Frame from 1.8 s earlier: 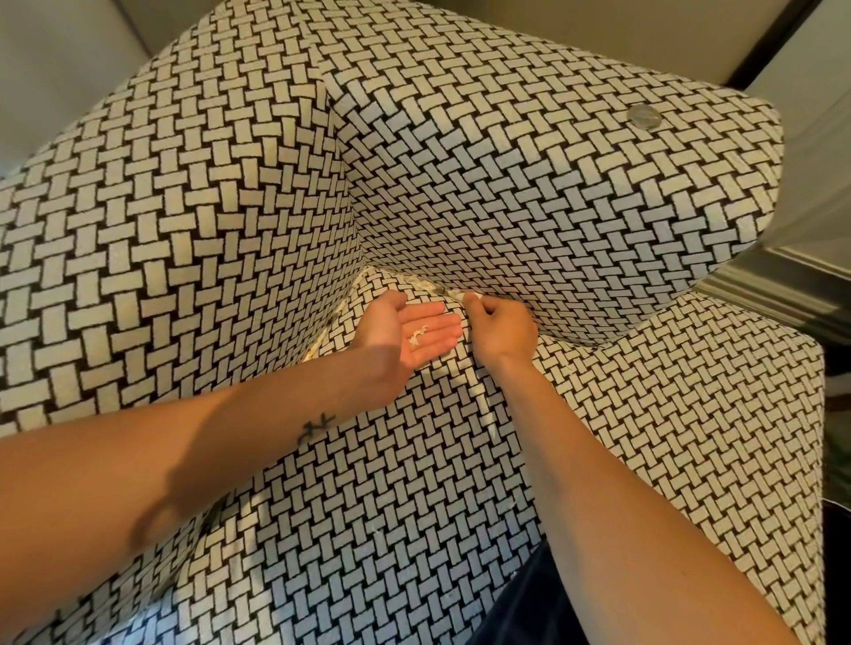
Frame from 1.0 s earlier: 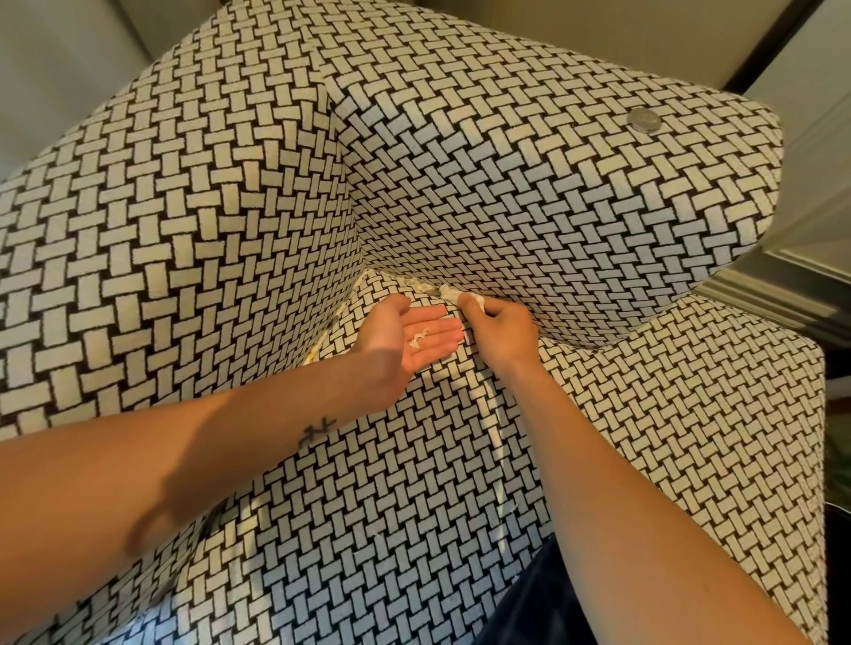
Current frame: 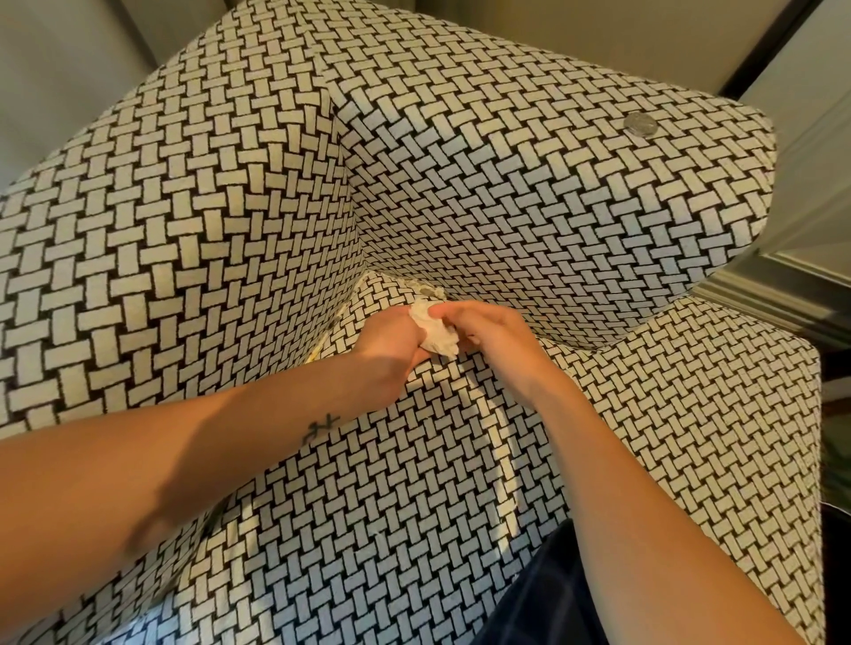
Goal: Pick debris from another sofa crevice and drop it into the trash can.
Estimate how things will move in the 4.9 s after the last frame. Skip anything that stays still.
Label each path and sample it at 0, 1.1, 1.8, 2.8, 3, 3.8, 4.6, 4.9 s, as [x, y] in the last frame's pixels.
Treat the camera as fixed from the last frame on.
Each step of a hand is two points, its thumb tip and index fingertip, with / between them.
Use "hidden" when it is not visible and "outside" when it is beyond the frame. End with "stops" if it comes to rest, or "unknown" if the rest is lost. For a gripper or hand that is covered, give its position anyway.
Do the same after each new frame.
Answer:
crumpled white tissue wad: [435, 330] [437, 334] [435, 342] [417, 338] [421, 337] [547, 261] [609, 178] [597, 193]
silver coin: [439, 293] [439, 293] [439, 293] hidden hidden [572, 216] [643, 117] [647, 119]
left hand: [420, 339]/[430, 314] [431, 334]/[426, 313] [411, 346]/[438, 312] [394, 329]/[415, 307] [393, 337]/[421, 310] [537, 265]/[554, 232] [574, 190]/[600, 155] [564, 201]/[592, 168]
right hand: [445, 322]/[427, 314] [457, 326]/[453, 313] [464, 304]/[452, 294] [431, 316]/[418, 295] [437, 308]/[426, 290] [593, 230]/[574, 201] [645, 120]/[645, 103] [654, 127]/[655, 95]

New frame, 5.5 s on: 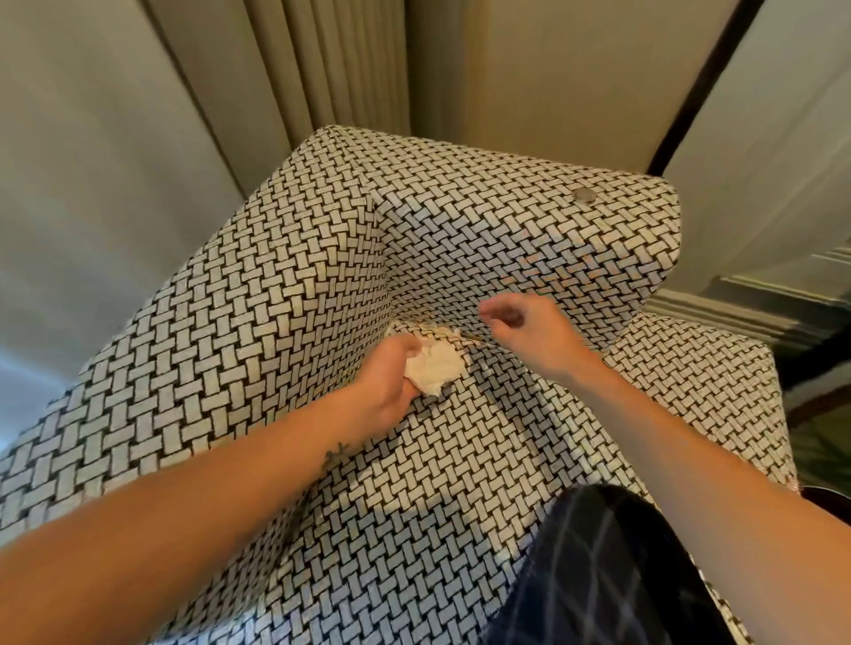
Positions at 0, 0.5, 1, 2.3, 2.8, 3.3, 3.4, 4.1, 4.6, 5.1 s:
left hand: [420, 350]/[433, 348] [412, 332]/[423, 331] [395, 351]/[414, 351] [396, 341]/[415, 336] [395, 346]/[408, 339] [412, 342]/[421, 341] [415, 341]/[422, 341] [425, 358]/[431, 331] [412, 355]/[427, 332] [416, 338]/[421, 338]
right hand: [489, 326]/[475, 310] [451, 337]/[467, 357] [440, 322]/[460, 343] [442, 320]/[453, 347] [445, 320]/[444, 333] [457, 332]/[450, 326] [456, 338]/[450, 328] [441, 357]/[431, 329] [464, 340]/[448, 327] [434, 342]/[434, 323]

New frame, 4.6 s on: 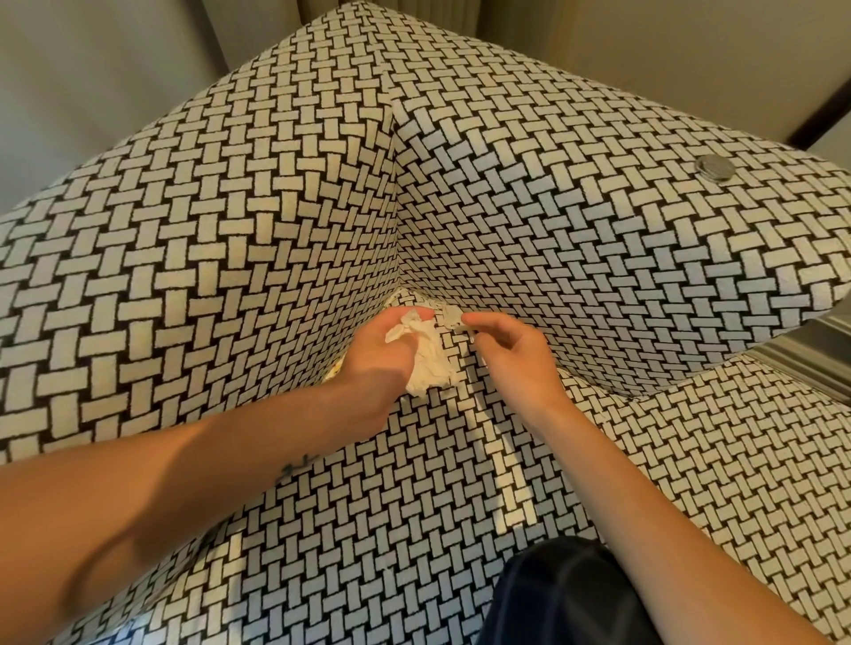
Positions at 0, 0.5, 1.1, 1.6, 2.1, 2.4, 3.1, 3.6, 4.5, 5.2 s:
crumpled white tissue wad: [425, 356] [424, 363] [423, 355] [424, 358] [422, 360] [425, 360] [423, 361] [426, 363] [418, 346] [509, 400]
left hand: [409, 341]/[435, 317] [418, 322]/[425, 322] [400, 334]/[410, 318] [403, 335]/[415, 318] [401, 336]/[422, 322] [403, 336]/[416, 319] [406, 336]/[416, 318] [404, 325]/[424, 335] [408, 336]/[411, 311] [520, 384]/[511, 358]
right hand: [480, 336]/[463, 315] [442, 329]/[448, 304] [432, 321]/[443, 324] [422, 292]/[439, 331] [433, 295]/[425, 298] [426, 298]/[432, 303] [425, 294]/[420, 303] [445, 312]/[438, 337] [435, 338]/[422, 306] [523, 403]/[520, 364]

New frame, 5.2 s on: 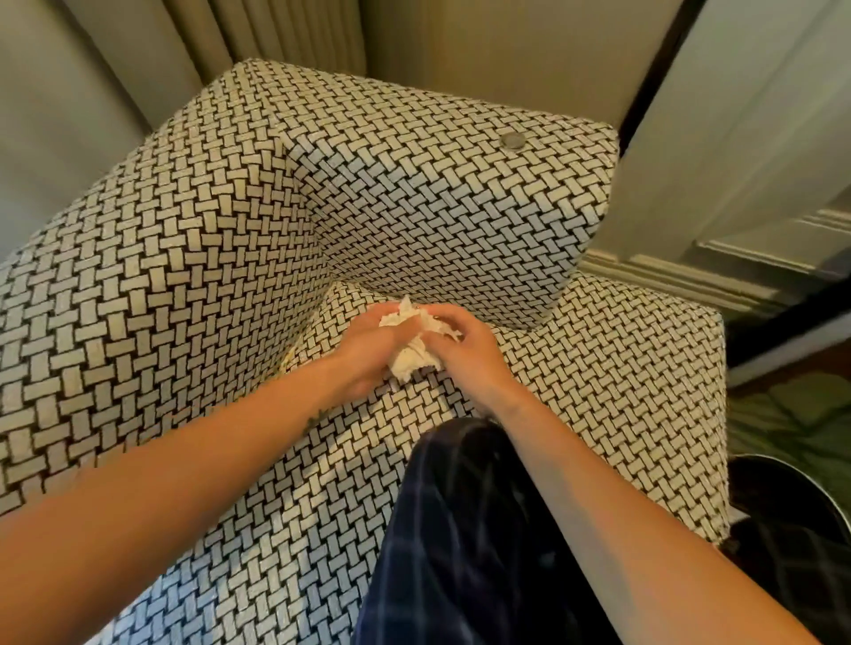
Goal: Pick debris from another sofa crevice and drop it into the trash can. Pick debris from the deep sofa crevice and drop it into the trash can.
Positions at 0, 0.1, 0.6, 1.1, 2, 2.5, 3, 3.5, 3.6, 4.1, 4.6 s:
crumpled white tissue wad: [415, 340] [458, 346] [718, 417] outside [799, 544] hidden hidden hidden hidden hidden hidden
left hand: [422, 327]/[418, 312] [460, 320]/[460, 317] [713, 388]/[676, 365] [847, 449]/outside [820, 478]/[809, 491] [815, 405]/[811, 421] [517, 288]/[544, 316] [290, 280]/[348, 301] [287, 278]/[342, 298] [290, 279]/[357, 302] [286, 280]/[352, 297]
right hand: [424, 339]/[419, 312] [470, 337]/[463, 312] [754, 400]/[748, 370] outside [834, 528]/[831, 506] outside/[845, 424] [595, 330]/[574, 314] [404, 284]/[396, 285] [390, 272]/[382, 276] [355, 276]/[355, 282] [335, 265]/[354, 291]

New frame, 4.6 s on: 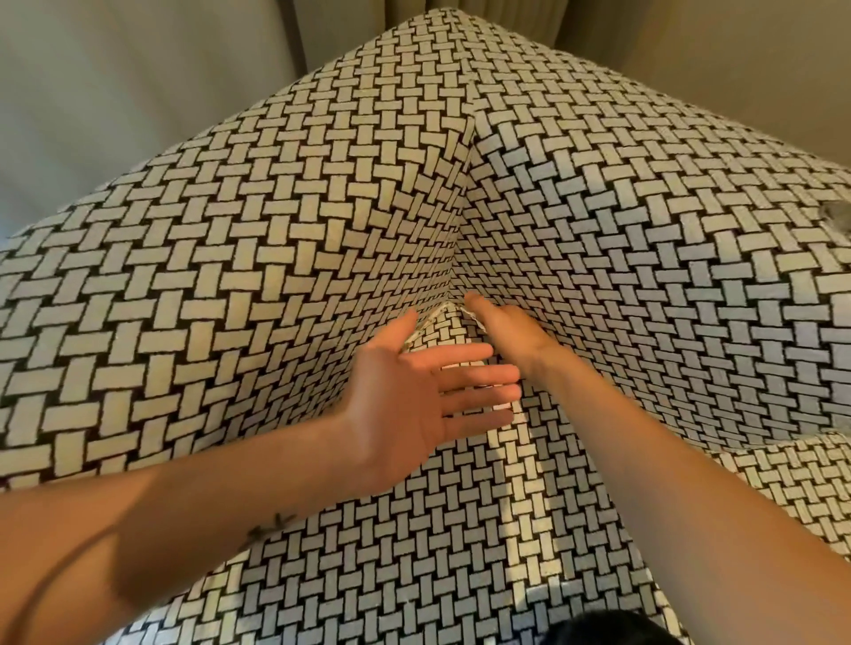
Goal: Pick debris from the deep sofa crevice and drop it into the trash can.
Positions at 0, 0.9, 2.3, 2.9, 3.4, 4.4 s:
bunch of torn white tissue scraps: hidden hidden [449, 304] [457, 298] [437, 357] [419, 363]
left hand: [420, 309]/[492, 353] [408, 313]/[480, 350] [415, 326]/[478, 364] [411, 338]/[464, 382] [420, 343]/[465, 348] [428, 342]/[439, 345]
right hand: [466, 290]/[470, 323] [468, 322]/[470, 340] [434, 324]/[451, 307] [450, 307]/[444, 304] [456, 376]/[438, 331] [420, 324]/[435, 316]

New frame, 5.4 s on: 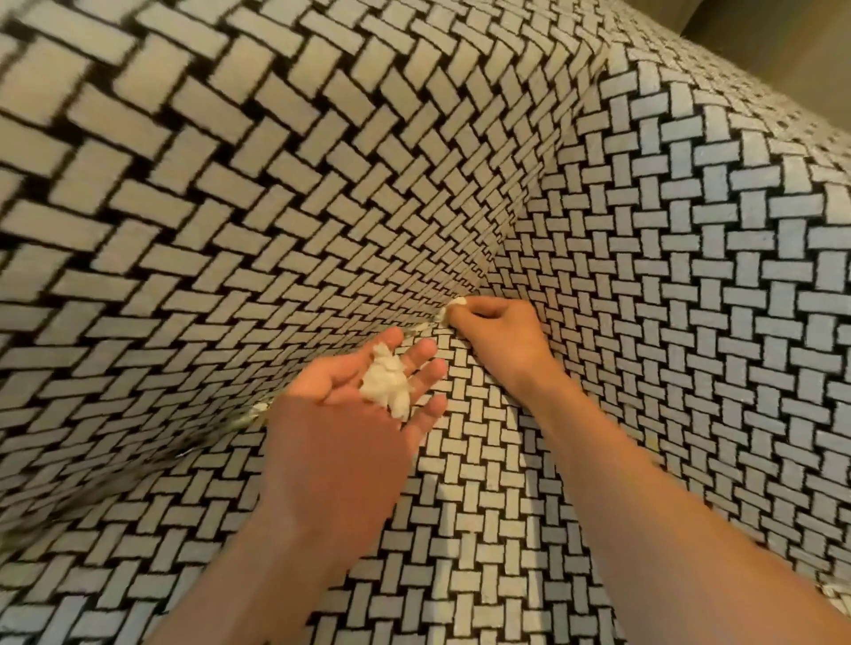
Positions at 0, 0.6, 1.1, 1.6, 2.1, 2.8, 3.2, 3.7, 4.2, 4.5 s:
bunch of torn white tissue scraps: [387, 382] [406, 383] [393, 386] [378, 389] [397, 402] [375, 384] [366, 388] [366, 387] [376, 383] [393, 381]
twisted white tissue strip: hidden hidden hidden hidden hidden hidden hidden [419, 325] [427, 314] [437, 320]
left hand: [368, 352]/[406, 329] [395, 367]/[430, 344] unknown
right hand: [444, 311]/[440, 316] [478, 308]/[464, 308] [460, 352]/[428, 328] [399, 392]/[377, 369] [440, 339]/[437, 316] [411, 320]/[417, 332] [405, 317]/[414, 337] [387, 331]/[411, 320] [403, 324]/[412, 321] [443, 334]/[429, 327]

